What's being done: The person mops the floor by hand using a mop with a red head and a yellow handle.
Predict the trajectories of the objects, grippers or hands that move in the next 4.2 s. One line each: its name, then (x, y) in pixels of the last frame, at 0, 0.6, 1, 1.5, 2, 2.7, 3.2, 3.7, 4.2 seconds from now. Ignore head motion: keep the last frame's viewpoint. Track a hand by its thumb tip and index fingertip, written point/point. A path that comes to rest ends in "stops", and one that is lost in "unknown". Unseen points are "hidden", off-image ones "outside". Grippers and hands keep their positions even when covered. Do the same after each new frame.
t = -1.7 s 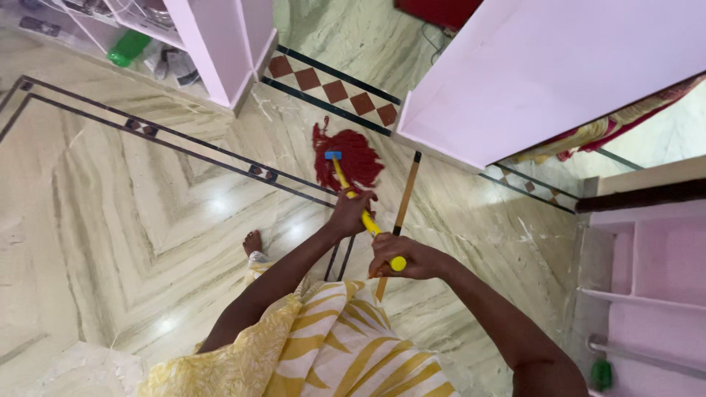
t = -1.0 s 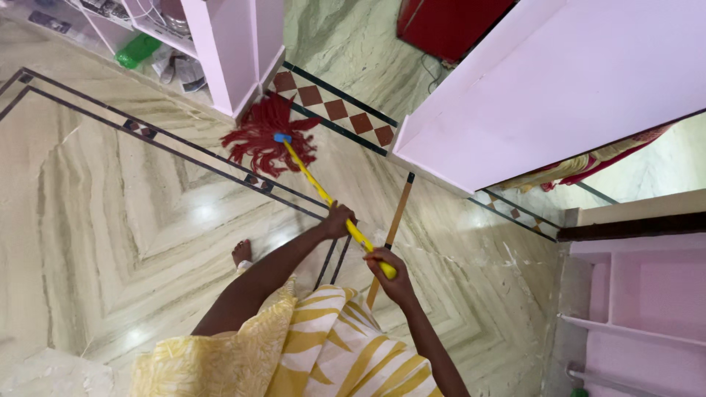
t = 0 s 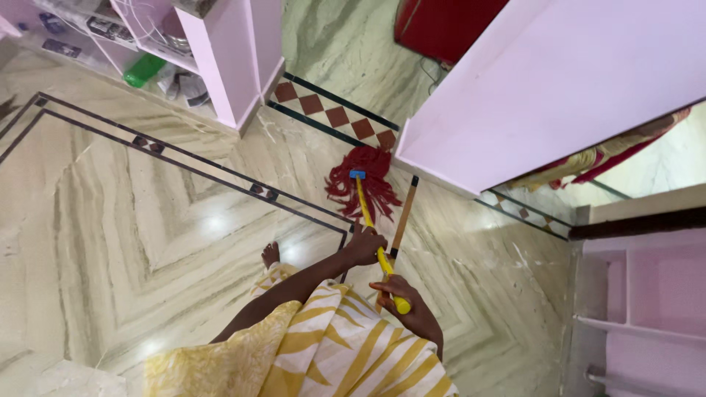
mop with red head and yellow handle: (365, 212) (253, 141) (312, 146) (335, 150) (277, 114) (359, 148) (321, 162) (314, 165) (363, 183)
left hand: (387, 259)/(383, 250) (289, 186)/(287, 168) (340, 195)/(343, 179) (339, 193)/(341, 185) (304, 154)/(299, 148) (378, 205)/(382, 193) (348, 212)/(349, 202) (345, 212)/(352, 201) (378, 236)/(383, 227)
right hand: (379, 300)/(374, 284) (269, 230)/(264, 227) (313, 220)/(312, 217) (299, 212)/(296, 206) (291, 192)/(281, 180) (361, 224)/(359, 213) (346, 247)/(345, 232) (343, 248)/(342, 236) (368, 263)/(368, 253)

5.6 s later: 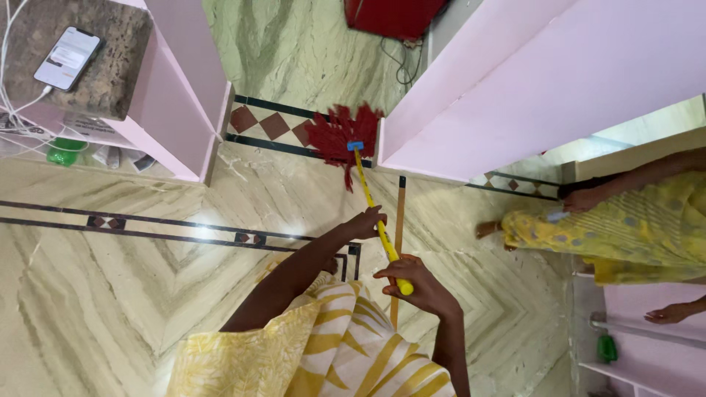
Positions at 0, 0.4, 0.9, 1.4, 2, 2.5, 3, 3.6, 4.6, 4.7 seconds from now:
mop with red head and yellow handle: (367, 194) (325, 243) (273, 249) (383, 262) (442, 259) (331, 261) (233, 264) (302, 254) (226, 238) (229, 245)
left hand: (384, 234)/(386, 221) (345, 280)/(348, 266) (311, 268)/(309, 257) (411, 293)/(416, 281) (446, 288)/(449, 277) (374, 273)/(371, 251) (304, 255)/(272, 232) (348, 291)/(350, 269) (291, 248)/(288, 233) (298, 252)/(297, 237)
right hand: (382, 295)/(378, 279) (386, 353)/(367, 336) (344, 330)/(330, 318) (452, 359)/(448, 352) (477, 355)/(471, 343) (429, 334)/(424, 329) (299, 313)/(295, 309) (307, 369)/(301, 357) (303, 290)/(299, 285) (320, 290)/(316, 286)

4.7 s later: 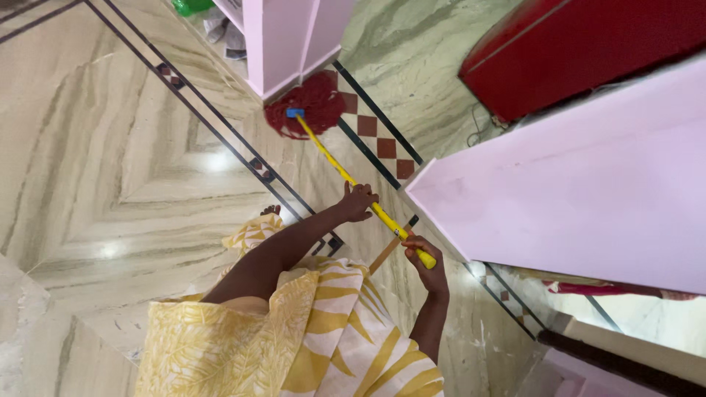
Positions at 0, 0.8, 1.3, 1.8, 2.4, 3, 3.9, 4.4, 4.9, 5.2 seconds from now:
mop with red head and yellow handle: (340, 170) (452, 294) (385, 229) (346, 183) (452, 303) (391, 256) (314, 219) (405, 313) (335, 271) (259, 195)
left hand: (369, 215)/(377, 203) (443, 337)/(453, 328) (406, 282)/(410, 271) (367, 230)/(381, 214) (429, 347)/(453, 344) (406, 313)/(413, 303) (343, 280)/(346, 268) (411, 361)/(422, 349) (367, 324)/(372, 313) (312, 233)/(316, 219)
right hand: (406, 250)/(404, 246) (470, 373)/(475, 358) (454, 337)/(457, 328) (392, 277)/(390, 271) outside/(473, 386) outside/(485, 380) (366, 351)/(365, 343) outside outside/(402, 388) (322, 287)/(317, 278)

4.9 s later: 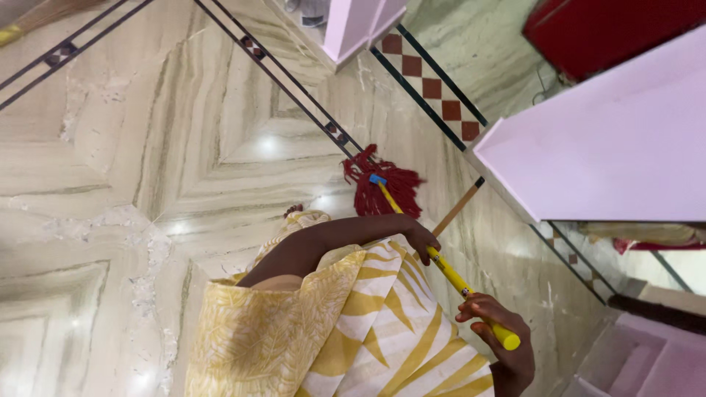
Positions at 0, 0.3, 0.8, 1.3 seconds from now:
mop with red head and yellow handle: (402, 215) (332, 146) (302, 96) (422, 215)
left hand: (427, 270)/(430, 261) (374, 186)/(377, 174) (337, 145)/(327, 111) (441, 274)/(456, 268)
right hand: (475, 324)/(477, 305) (399, 220)/(395, 212) (340, 164)/(337, 161) (495, 329)/(491, 318)

